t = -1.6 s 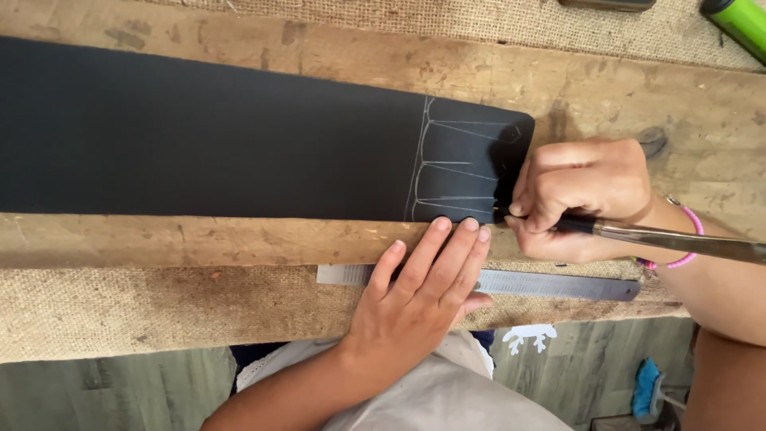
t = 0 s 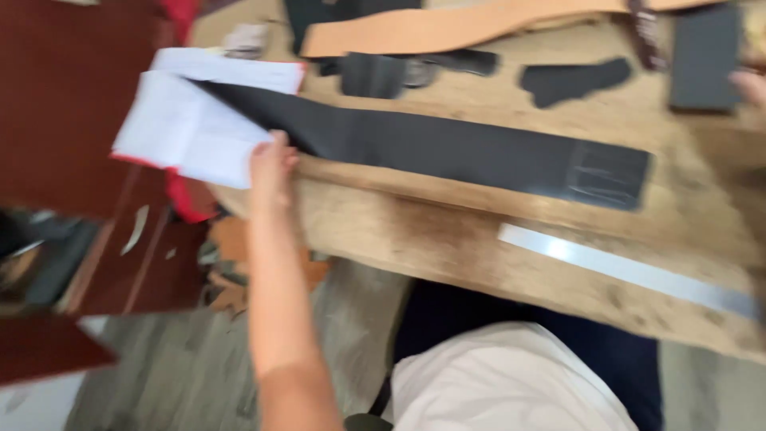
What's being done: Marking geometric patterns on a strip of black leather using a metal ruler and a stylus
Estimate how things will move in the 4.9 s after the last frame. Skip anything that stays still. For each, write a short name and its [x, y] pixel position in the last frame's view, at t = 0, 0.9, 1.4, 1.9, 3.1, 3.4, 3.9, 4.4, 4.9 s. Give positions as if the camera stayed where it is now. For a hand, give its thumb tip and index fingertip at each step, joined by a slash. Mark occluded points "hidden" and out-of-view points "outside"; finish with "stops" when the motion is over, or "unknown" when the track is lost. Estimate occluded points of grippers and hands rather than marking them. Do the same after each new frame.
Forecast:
long black leather strip: [413, 144] [497, 9] outside [600, 98] [578, 187] [611, 196] [577, 192] stops
metal ruler: [628, 271] [628, 271] [628, 271] [628, 271] [628, 271] [628, 271] [678, 291] [630, 322] [656, 189]
left hand: [281, 132]/[278, 142] [502, 27]/outside [455, 145]/[466, 115] [366, 87]/[354, 90] [539, 244]/[560, 196] [559, 263]/[578, 198] [586, 257]/[586, 201] [507, 194]/[503, 173] [492, 170]/[475, 144]
right hand: [725, 77]/[732, 62] outside unknown

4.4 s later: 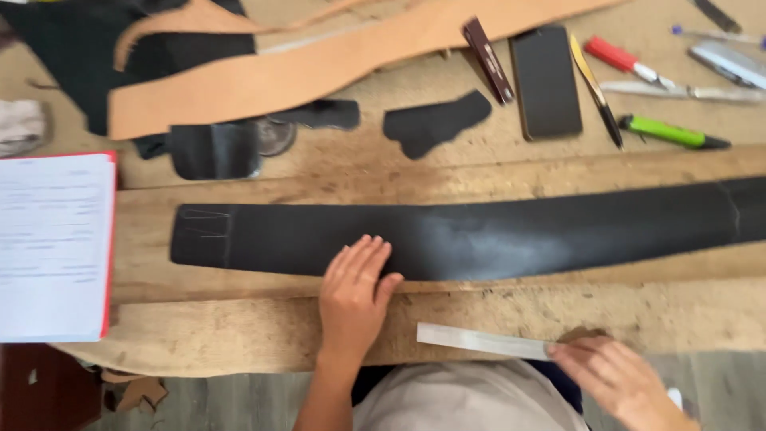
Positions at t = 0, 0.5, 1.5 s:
metal ruler: [539, 348] [532, 236] [487, 172]
left hand: [398, 272]/[388, 247] [373, 265]/[349, 227] [418, 256]/[390, 207]
right hand: [576, 373]/[555, 344] [541, 263]/[528, 226] [488, 170]/[491, 166]

